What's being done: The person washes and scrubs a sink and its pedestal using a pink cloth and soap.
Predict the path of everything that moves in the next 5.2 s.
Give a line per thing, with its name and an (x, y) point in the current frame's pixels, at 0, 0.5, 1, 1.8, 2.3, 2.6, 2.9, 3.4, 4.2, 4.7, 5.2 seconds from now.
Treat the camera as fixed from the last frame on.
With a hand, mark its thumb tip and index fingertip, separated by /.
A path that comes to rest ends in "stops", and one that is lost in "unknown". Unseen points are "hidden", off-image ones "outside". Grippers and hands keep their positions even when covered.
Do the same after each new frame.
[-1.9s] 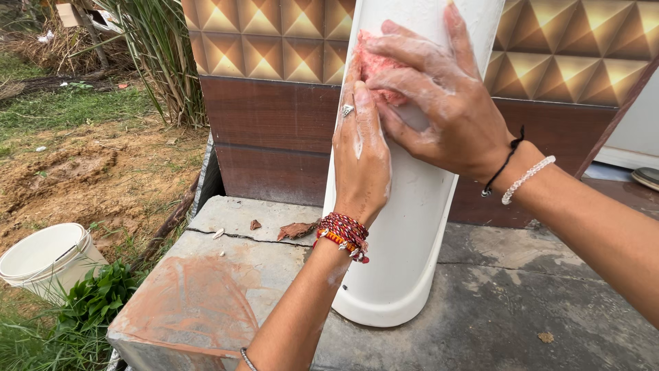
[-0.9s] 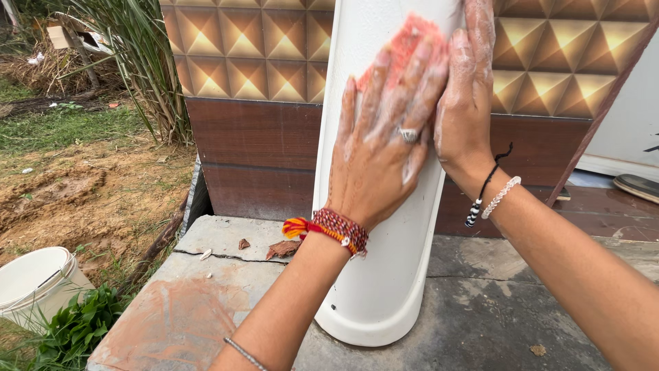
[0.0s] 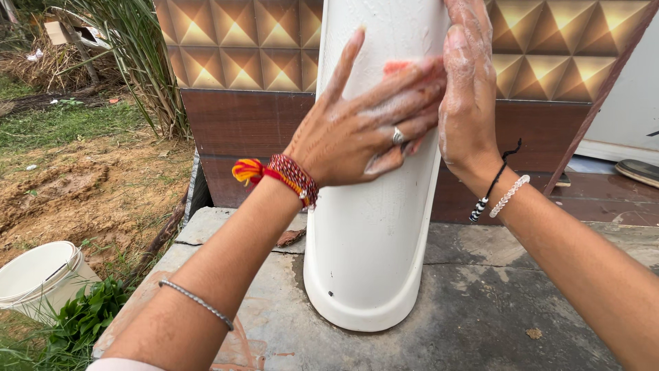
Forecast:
pink cloth: (412, 93) (400, 54) (375, 53) (344, 51) (439, 50) (431, 54) (424, 57) (411, 64) (424, 123) (406, 83) (407, 144)
left hand: (411, 143)/(432, 113) (409, 99)/(426, 39) (398, 71)/(393, 53) (367, 46)/(336, 30) (444, 115)/(451, 75) (436, 156)/(446, 112) (418, 207)/(423, 178) (424, 132)/(441, 74) (333, 112)/(320, 98) unknown
right hand: (460, 45)/(446, 0) (447, 54)/(449, 17) (409, 26)/outside (467, 42)/(482, 7) (518, 38)/(471, 2) (505, 42)/(478, 8) (441, 74)/(454, 34) (438, 86)/(453, 34) (440, 105)/(454, 76) (436, 54)/(436, 43) (393, 159)/(438, 122)

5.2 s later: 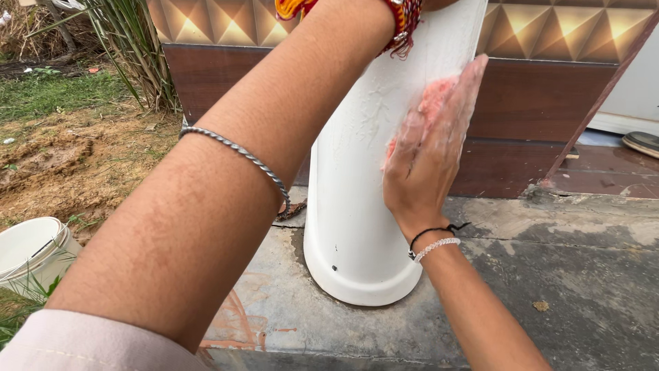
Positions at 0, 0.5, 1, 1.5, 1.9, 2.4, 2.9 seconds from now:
pink cloth: (428, 111) (388, 117) (400, 154) (371, 214) (389, 190) (414, 157) (375, 117)
right hand: (414, 128)/(462, 87) (393, 146)/(363, 131) (385, 166)/(375, 154) (381, 222)/(361, 202) (377, 199)/(362, 169) (412, 163)/(397, 91) (394, 68)/(400, 12)

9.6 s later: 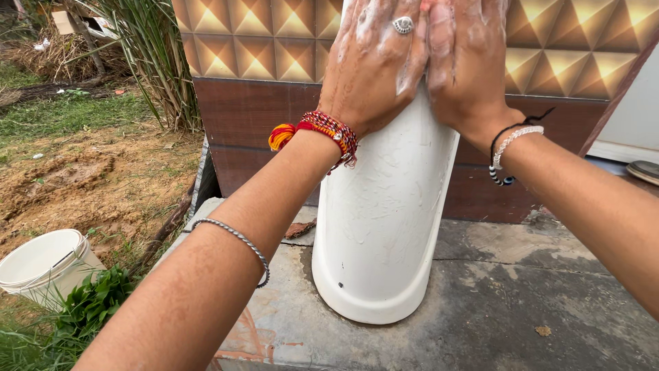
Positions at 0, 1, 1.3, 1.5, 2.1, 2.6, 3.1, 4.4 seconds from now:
pink cloth: (425, 10) (394, 85) (386, 104) (381, 116) (346, 148) (325, 166) (328, 144) hidden
right hand: (448, 14)/(442, 7) outside (401, 65)/(413, 19) (386, 149)/(386, 103) (346, 177)/(333, 152) (342, 188)/(329, 159) (344, 167)/(333, 141) (430, 164)/(439, 137)

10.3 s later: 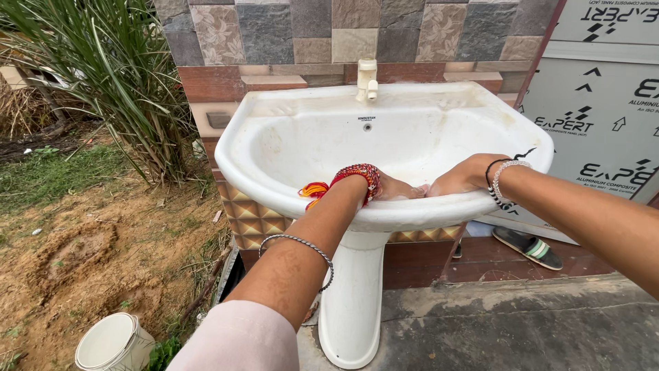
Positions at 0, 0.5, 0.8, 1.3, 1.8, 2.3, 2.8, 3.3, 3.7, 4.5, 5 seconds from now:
pink cloth: hidden (406, 188) (395, 174) (355, 169) (338, 156) (375, 157) (391, 127) (390, 100) (392, 97) (389, 113) (394, 113)
cream plastic tap knob: (368, 68) (368, 68) (368, 68) (368, 68) (368, 68) (368, 68) (368, 68) (368, 68) (368, 68) (388, 60) (401, 54)
left hand: (398, 174)/(394, 181) (384, 164)/(383, 169) (382, 181)/(383, 189) (357, 180)/(355, 171) (331, 176)/(337, 160) (375, 173)/(372, 159) (373, 129)/(387, 114) (375, 97)/(371, 84) (385, 89)/(378, 82) (402, 58)/(399, 63) (389, 44)/(395, 47)
right hand: (421, 207)/(432, 217) (415, 191)/(419, 191) (409, 185)/(397, 190) (360, 190)/(365, 185) (338, 176)/(343, 161) (383, 169)/(382, 164) (400, 133)/(395, 125) (398, 99)/(398, 90) (397, 96)/(397, 83) (394, 109)/(388, 110) (399, 105)/(388, 106)

